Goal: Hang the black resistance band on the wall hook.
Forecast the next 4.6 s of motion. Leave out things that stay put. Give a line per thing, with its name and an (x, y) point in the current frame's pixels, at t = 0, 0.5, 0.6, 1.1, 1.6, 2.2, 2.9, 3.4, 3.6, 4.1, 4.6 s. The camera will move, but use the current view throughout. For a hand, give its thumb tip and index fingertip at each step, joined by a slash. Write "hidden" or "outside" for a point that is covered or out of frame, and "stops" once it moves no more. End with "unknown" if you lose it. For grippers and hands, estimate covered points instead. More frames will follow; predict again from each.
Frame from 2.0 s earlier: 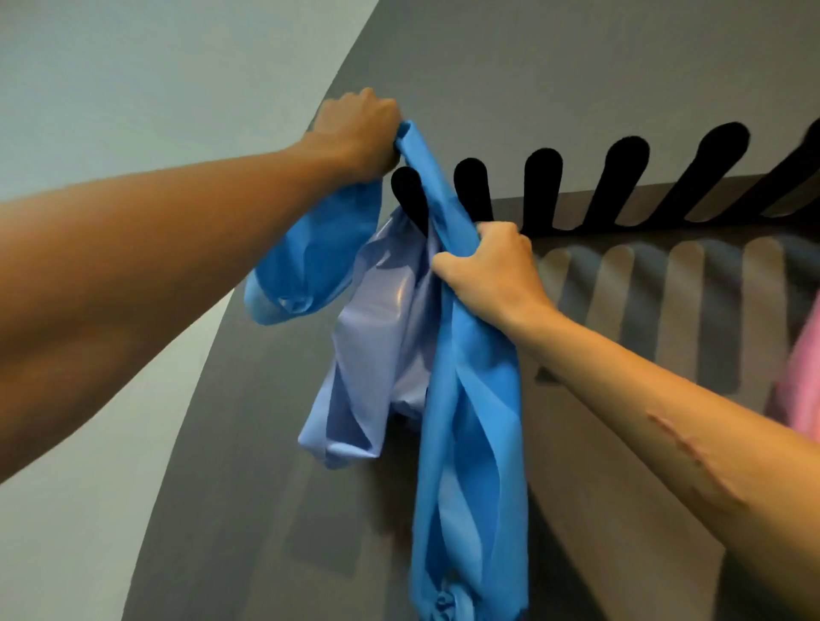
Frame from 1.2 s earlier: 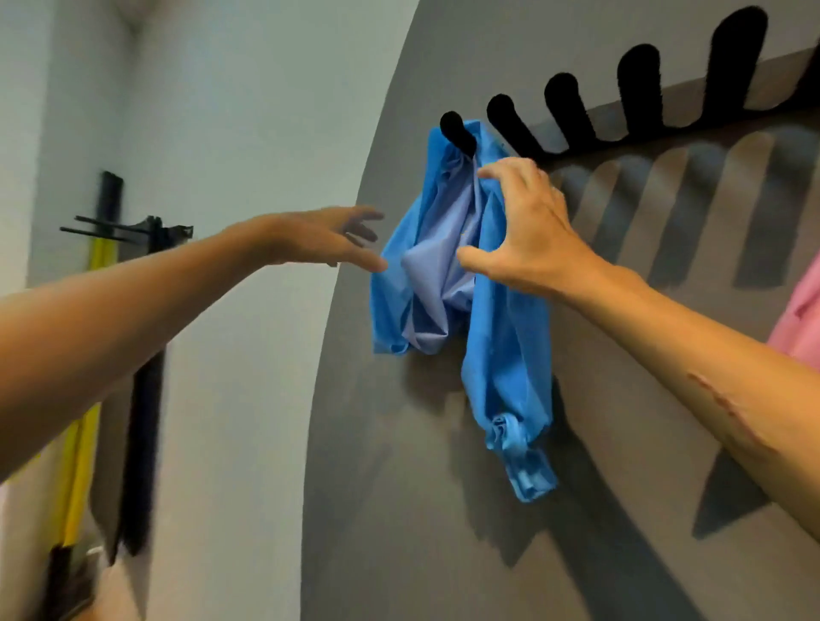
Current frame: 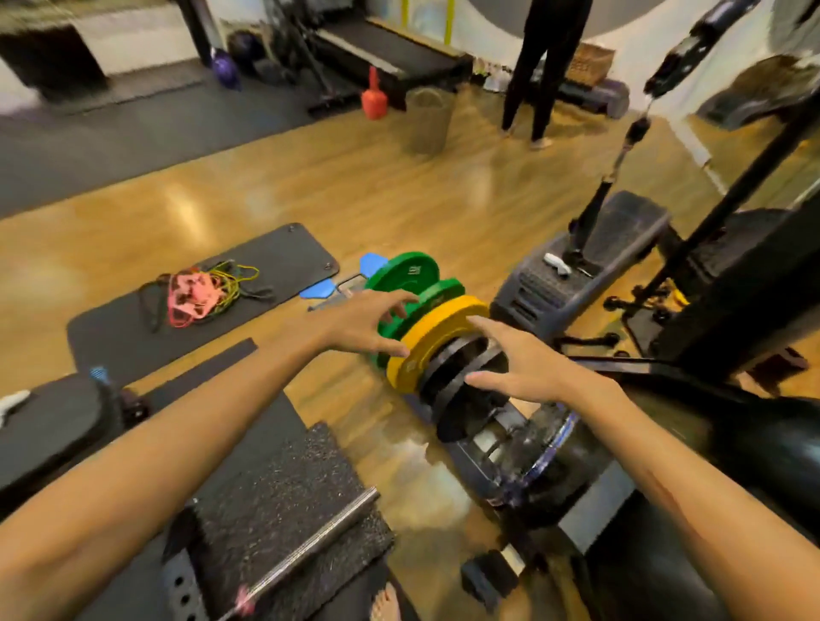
black resistance band: (149, 302) (149, 302) (149, 302) (149, 302) (149, 302) (149, 302) (143, 303) (127, 270) (101, 242) (45, 134) outside
left hand: (411, 352)/(416, 298) (271, 307)/(257, 268) (269, 288)/(252, 256) (211, 236)/(193, 218) (112, 214)/(103, 206) (88, 267)/(79, 266) (154, 331)/(148, 332) (121, 268)/(121, 274) (88, 223)/(83, 223) outside outside
right hand: (464, 375)/(469, 314) (312, 277)/(305, 235) (298, 257)/(290, 218) (227, 224)/(214, 195) (144, 208)/(138, 194) (124, 249)/(112, 242) (175, 314)/(166, 309) (137, 275)/(122, 267) (98, 242)/(95, 233) (42, 127)/(40, 123) outside

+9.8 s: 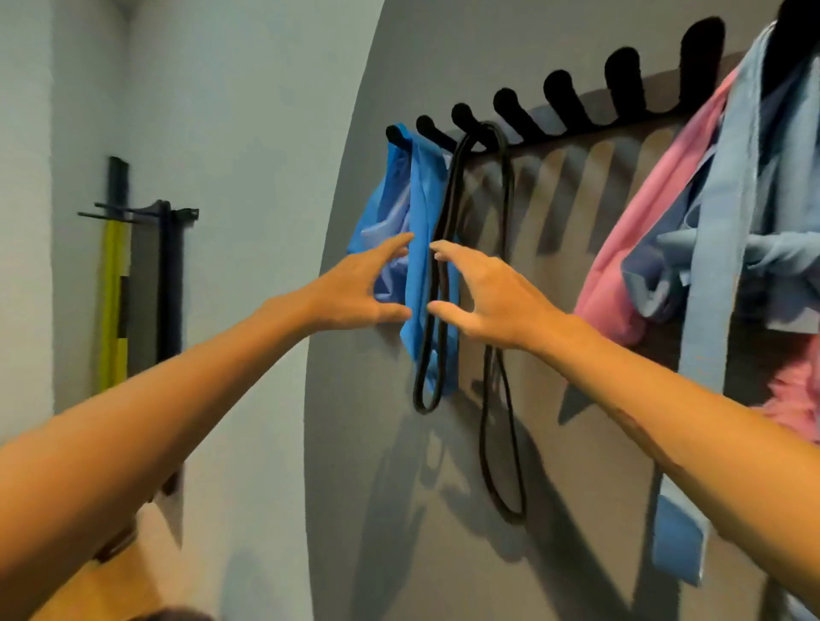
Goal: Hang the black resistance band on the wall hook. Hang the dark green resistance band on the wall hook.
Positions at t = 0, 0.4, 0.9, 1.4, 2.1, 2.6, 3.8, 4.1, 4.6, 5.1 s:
left hand: (413, 314)/(412, 236) outside/(152, 471) unknown
right hand: (433, 307)/(440, 244) (264, 563)/(272, 448) unknown

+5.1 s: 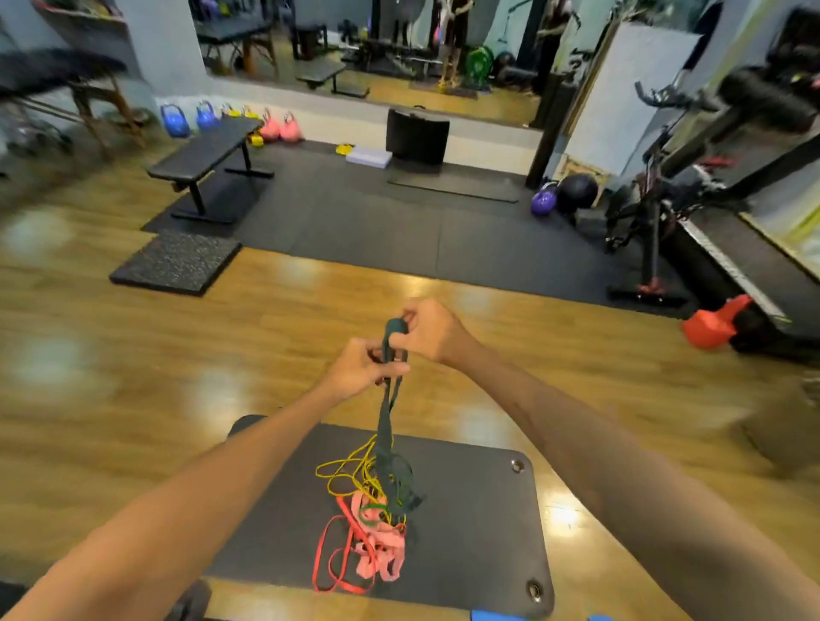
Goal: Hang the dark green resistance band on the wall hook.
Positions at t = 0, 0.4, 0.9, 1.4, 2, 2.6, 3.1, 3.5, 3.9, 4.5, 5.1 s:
dark green resistance band: (387, 416) (384, 341) (430, 307) (430, 283) (575, 332) outside hidden hidden hidden hidden hidden
left hand: (400, 375)/(397, 370) (413, 182)/(411, 189) (204, 139)/(197, 123) (406, 344)/(409, 325) (504, 407)/(504, 395) outside unknown
right hand: (396, 343)/(393, 336) (380, 176)/(391, 160) (379, 299)/(387, 300) (417, 328)/(426, 325) (583, 381)/(593, 388) outside unknown

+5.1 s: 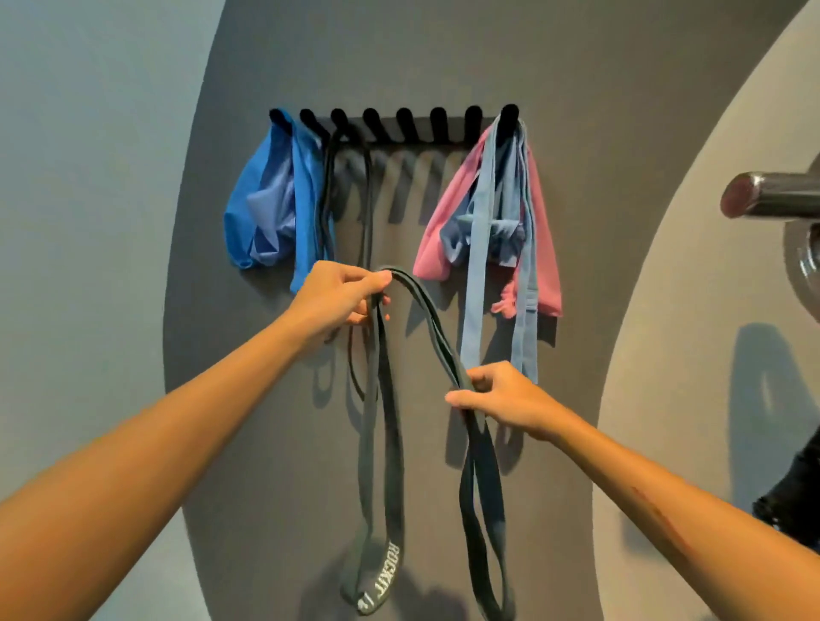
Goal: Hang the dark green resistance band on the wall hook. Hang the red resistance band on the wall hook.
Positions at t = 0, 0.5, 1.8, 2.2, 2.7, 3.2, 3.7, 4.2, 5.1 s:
dark green resistance band: (429, 314) (421, 199) (447, 252) (447, 252) hidden hidden hidden hidden hidden
left hand: (389, 273)/(390, 293) (417, 142)/(424, 163) (372, 345)/(357, 301) (204, 590)/(178, 520) unknown
right hand: (440, 395)/(466, 411) (433, 172)/(428, 184) (369, 347)/(372, 313) (239, 550)/(236, 495) unknown

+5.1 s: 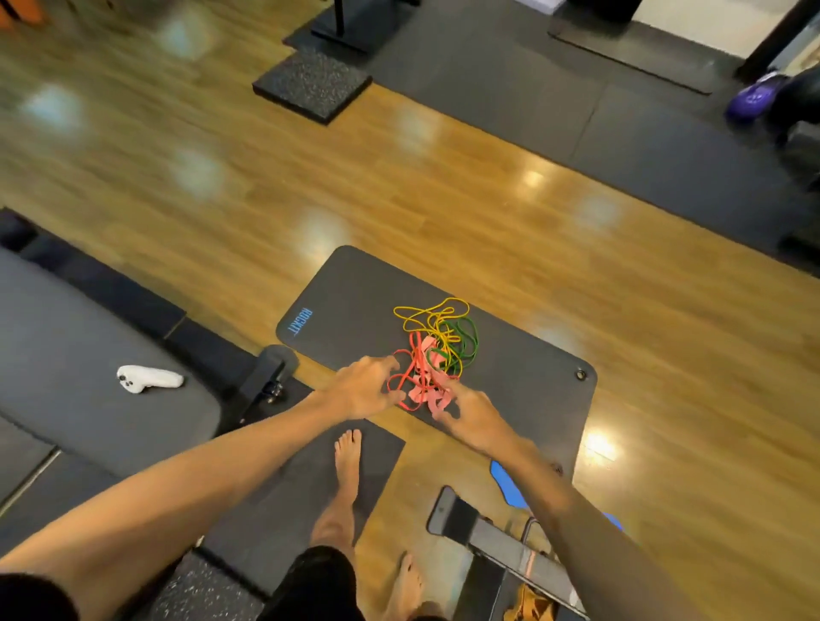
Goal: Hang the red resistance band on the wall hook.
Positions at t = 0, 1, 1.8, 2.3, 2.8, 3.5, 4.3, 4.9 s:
red resistance band: (410, 369) (404, 365) (463, 219) (493, 118) (454, 99) (597, 248) outside hidden
left hand: (403, 394)/(394, 371) (397, 389)/(395, 384) (479, 173)/(477, 180) outside (318, 49)/(311, 14) (556, 160)/(554, 164) outside unknown
right hand: (428, 417)/(433, 381) (409, 385)/(403, 378) (472, 193)/(475, 191) (492, 130)/(494, 129) (446, 101)/(446, 90) (620, 306)/(620, 306) outside unknown

